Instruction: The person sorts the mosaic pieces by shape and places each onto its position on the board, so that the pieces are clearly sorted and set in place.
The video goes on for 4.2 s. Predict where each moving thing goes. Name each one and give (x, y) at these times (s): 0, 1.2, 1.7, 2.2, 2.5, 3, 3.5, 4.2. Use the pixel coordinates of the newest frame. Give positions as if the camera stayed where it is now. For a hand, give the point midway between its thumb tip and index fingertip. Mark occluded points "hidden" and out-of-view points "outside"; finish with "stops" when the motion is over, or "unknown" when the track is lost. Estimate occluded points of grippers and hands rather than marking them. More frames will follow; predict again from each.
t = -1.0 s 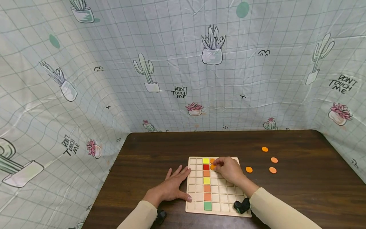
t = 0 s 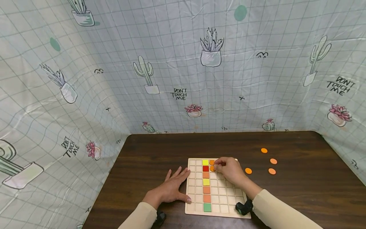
orange round mosaic piece: (248, 171) (248, 171) (248, 171) (248, 170) (249, 171) (249, 168) (247, 168) (240, 168)
right hand: (215, 165) (237, 163) (246, 167) (247, 170) (247, 171) (247, 168) (245, 167) (239, 167)

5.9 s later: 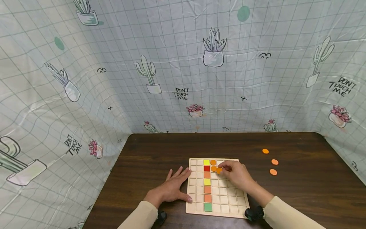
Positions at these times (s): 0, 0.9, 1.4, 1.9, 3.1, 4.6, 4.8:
right hand: (220, 169) (216, 173) (215, 174) (215, 173) (220, 170) (262, 166) (265, 167)

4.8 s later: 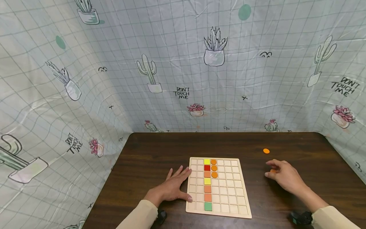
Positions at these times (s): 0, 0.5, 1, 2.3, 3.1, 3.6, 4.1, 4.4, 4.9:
salmon round mosaic piece: (273, 171) (273, 171) (274, 172) (276, 169) (265, 169) (252, 169) (236, 169) (227, 171) (216, 175)
right hand: (266, 167) (272, 169) (272, 170) (275, 167) (264, 166) (251, 167) (237, 167) (228, 169) (219, 174)

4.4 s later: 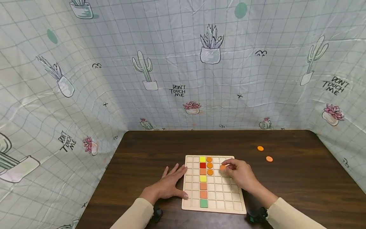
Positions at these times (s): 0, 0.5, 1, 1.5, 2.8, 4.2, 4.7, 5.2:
salmon round mosaic piece: (223, 168) (212, 173) (212, 179) stops
right hand: (224, 166) (214, 171) (212, 177) (212, 178) (210, 177) (231, 166) (252, 158) (265, 154)

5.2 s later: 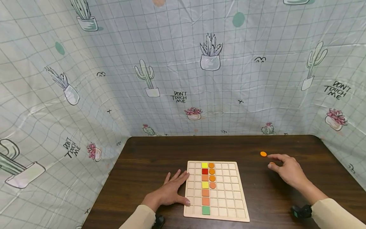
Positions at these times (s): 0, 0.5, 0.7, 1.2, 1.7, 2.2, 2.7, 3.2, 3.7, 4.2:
salmon round mosaic piece: (272, 164) (272, 164) (272, 164) (273, 164) (273, 164) (273, 163) (273, 163) (268, 165) (261, 167) (253, 170)
right hand: (267, 159) (270, 162) (270, 162) (271, 162) (271, 163) (272, 163) (272, 162) (267, 164) (261, 165) (252, 169)

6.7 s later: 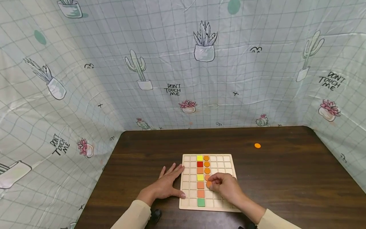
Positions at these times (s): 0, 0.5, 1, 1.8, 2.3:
right hand: (209, 183) (209, 184) (209, 183) (212, 178) (217, 172)

